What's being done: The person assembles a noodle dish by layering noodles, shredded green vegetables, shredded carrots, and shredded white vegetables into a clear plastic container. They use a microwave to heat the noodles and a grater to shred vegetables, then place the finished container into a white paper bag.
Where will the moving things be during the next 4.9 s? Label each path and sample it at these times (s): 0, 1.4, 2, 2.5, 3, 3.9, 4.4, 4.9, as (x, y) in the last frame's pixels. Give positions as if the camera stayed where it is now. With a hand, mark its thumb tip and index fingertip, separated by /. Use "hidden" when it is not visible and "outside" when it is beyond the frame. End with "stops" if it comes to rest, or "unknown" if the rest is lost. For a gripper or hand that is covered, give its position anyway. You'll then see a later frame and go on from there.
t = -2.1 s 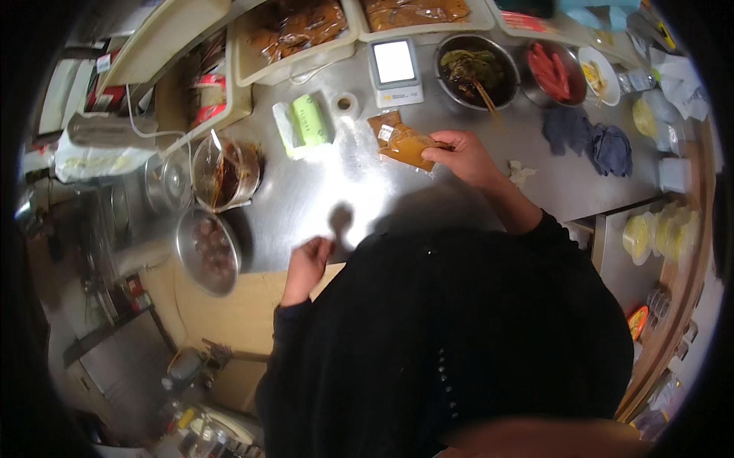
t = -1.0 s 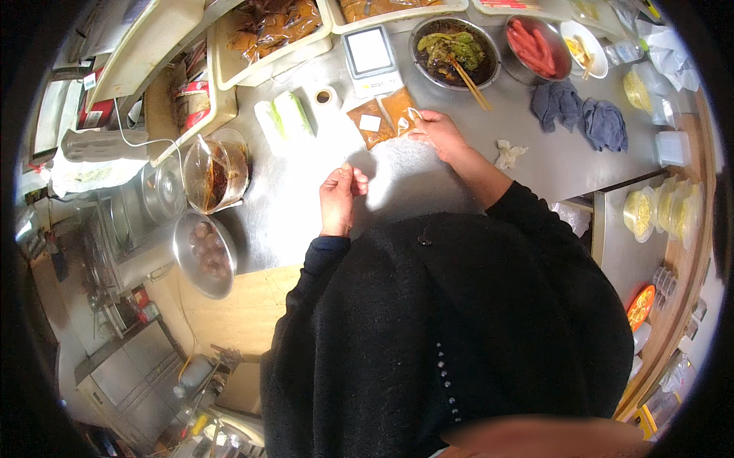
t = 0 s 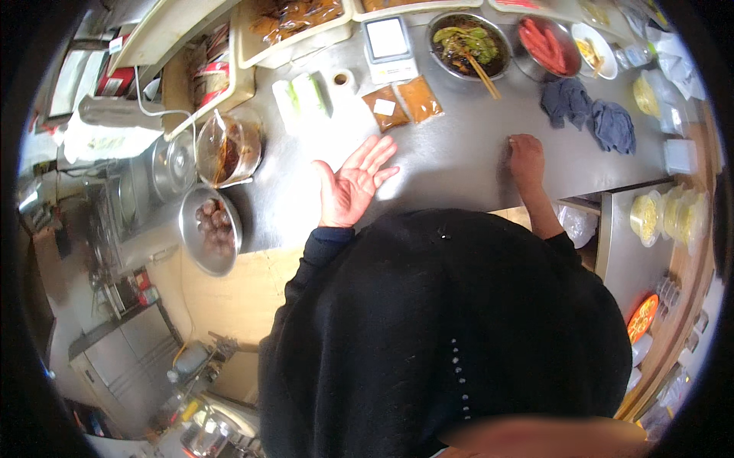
crumpled white tissue: (512, 143) (493, 125) stops
left hand: (310, 160)/(377, 137) (389, 163)/(391, 179) (398, 181)/(393, 169) (399, 183)/(396, 170) (404, 186)/(402, 174) (410, 173)/(399, 185) (409, 168)/(395, 185) (409, 168)/(395, 184)
right hand: (509, 144)/(511, 136) (487, 134)/(494, 123) (493, 137)/(491, 132) stops

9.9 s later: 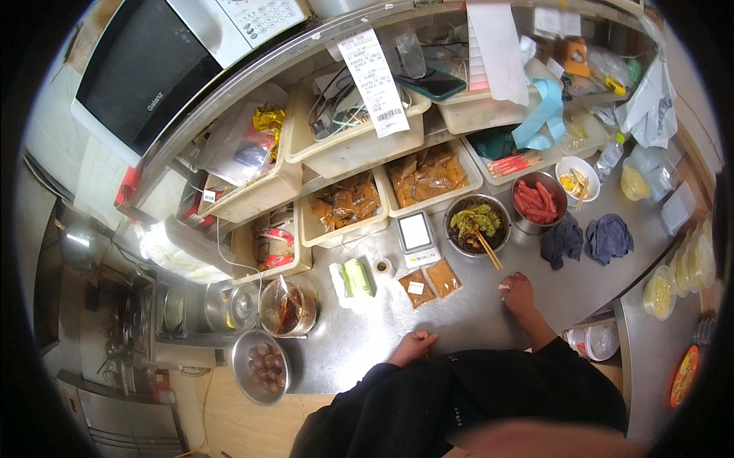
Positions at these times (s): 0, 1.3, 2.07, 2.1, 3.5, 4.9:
crumpled white tissue: (503, 286) (502, 272) (513, 264) stops
left hand: (437, 336)/(427, 346) (420, 331)/(416, 343) (483, 373)/(490, 363) (487, 380)/(499, 369) (579, 390)/(572, 391) (573, 376)/(565, 376)
right hand: (503, 291)/(504, 287) (493, 289)/(497, 280) (471, 371)/(472, 368) (462, 374)/(463, 369) (551, 368)/(549, 363) (554, 368)/(552, 363)

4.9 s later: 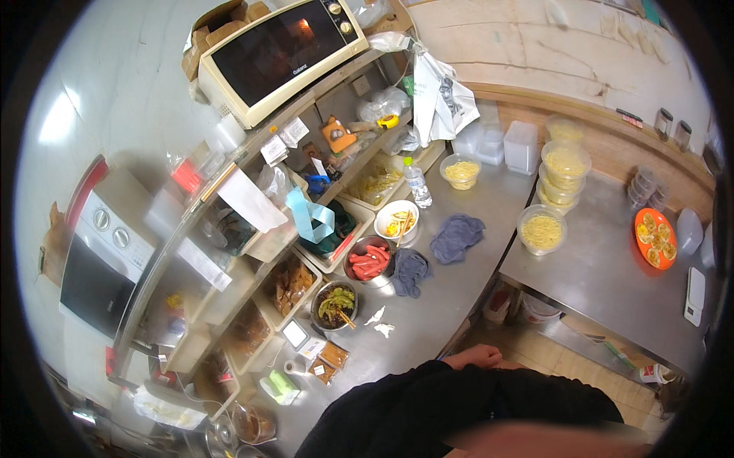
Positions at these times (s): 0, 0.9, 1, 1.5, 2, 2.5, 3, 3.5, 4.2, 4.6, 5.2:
left hand: (500, 358)/(497, 362) (413, 357)/(412, 353) (409, 355)/(408, 353) (410, 331)/(404, 331) (417, 312)/(412, 315) (421, 311)/(417, 315) unknown
right hand: (479, 363)/(477, 360) (422, 203)/(421, 192) (407, 163)/(407, 152) (352, 38)/(356, 33) (343, 31)/(345, 28) (343, 31)/(343, 29) (347, 34)/(348, 30) (354, 44)/(359, 44) (355, 38)/(351, 32) (359, 42)/(358, 35) (363, 49)/(363, 49)

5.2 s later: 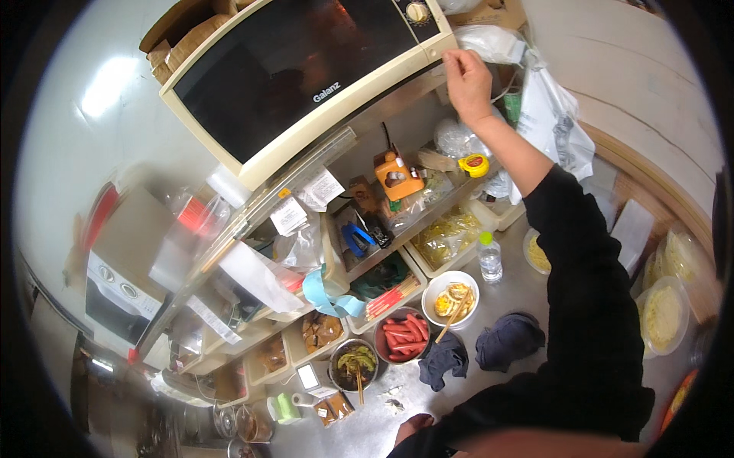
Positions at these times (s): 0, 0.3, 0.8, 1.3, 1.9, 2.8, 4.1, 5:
right hand: (447, 56)/(447, 54) (456, 86)/(454, 84) (478, 273)/(475, 269) (472, 308)/(469, 305) (451, 325)/(450, 320) (405, 346)/(402, 342) (420, 344)/(426, 320) (432, 36)/(436, 27)

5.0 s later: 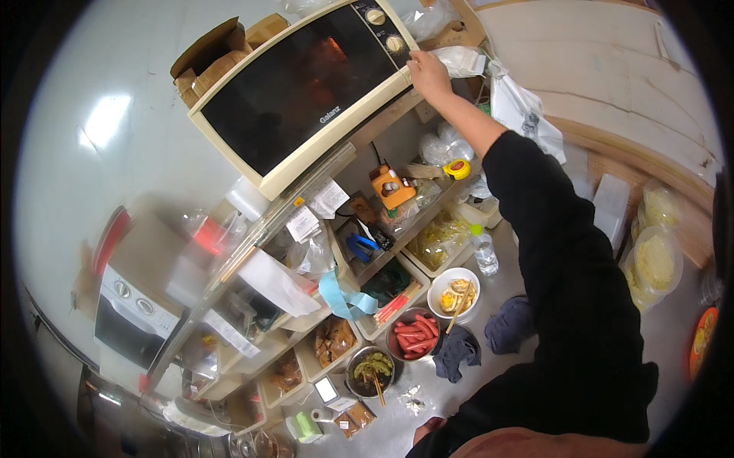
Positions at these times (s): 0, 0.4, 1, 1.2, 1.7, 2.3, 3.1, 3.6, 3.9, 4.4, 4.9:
left hand: (446, 422)/(445, 423) (450, 422)/(450, 424) (453, 419)/(453, 420) (454, 419)/(452, 421) (454, 420)/(454, 422) (454, 419)/(454, 420) (467, 409)/(465, 409) (461, 415)/(460, 415) (455, 420)/(454, 419) stops
right hand: (408, 62)/(410, 54) (396, 44)/(397, 41) (395, 44)/(397, 39) (395, 45)/(397, 39) (398, 48)/(398, 40) (417, 62)/(414, 55) (438, 75)/(435, 66) (440, 78)/(436, 66) (444, 81)/(441, 67) (429, 100)/(425, 74) (402, 51)/(406, 41)

